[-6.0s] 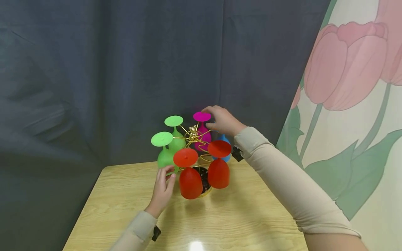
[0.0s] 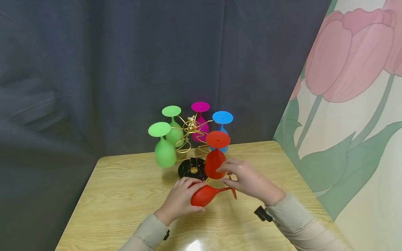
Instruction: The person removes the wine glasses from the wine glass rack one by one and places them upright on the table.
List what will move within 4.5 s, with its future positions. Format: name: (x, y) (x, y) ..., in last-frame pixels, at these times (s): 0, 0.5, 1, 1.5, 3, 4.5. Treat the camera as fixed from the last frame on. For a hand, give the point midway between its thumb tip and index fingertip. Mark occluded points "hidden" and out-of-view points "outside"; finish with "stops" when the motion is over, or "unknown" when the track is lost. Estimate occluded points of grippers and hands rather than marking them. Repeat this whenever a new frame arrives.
red plastic wine glass: (207, 195) (207, 195) (207, 195) (208, 195) (236, 179) (250, 158)
left hand: (211, 196) (210, 196) (210, 196) (211, 197) (187, 128) (201, 119)
right hand: (224, 178) (220, 191) (221, 191) (220, 191) (247, 186) (252, 165)

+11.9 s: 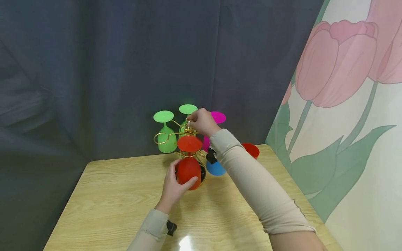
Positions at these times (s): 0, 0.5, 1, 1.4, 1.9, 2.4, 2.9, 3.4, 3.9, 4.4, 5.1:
red plastic wine glass: (189, 168) (183, 165) (177, 170) (179, 181) (184, 186) (191, 190) (193, 191) (194, 192) (195, 191) (196, 193) (200, 194)
left hand: (193, 168) (188, 164) (181, 170) (184, 181) (185, 188) (192, 190) (194, 193) (197, 195) (197, 193) (199, 194) (203, 195)
right hand: (192, 122) (192, 121) (192, 122) (192, 122) (192, 122) (192, 121) (201, 124) (209, 174) (205, 190) (207, 189) (212, 191)

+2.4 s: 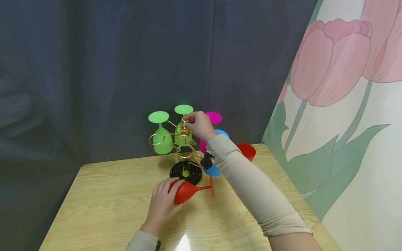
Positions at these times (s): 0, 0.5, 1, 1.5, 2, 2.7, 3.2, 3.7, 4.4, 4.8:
red plastic wine glass: (187, 191) (189, 192) (191, 193) (191, 193) (192, 194) (197, 195) (201, 195) (217, 188) (240, 179) (243, 177)
left hand: (188, 192) (191, 195) (193, 196) (193, 194) (195, 196) (200, 196) (189, 177) (178, 140) (192, 120) (194, 121)
right hand: (188, 121) (196, 124) (205, 175) (202, 191) (204, 190) (208, 191) (217, 193) (228, 194) (241, 188) (243, 184)

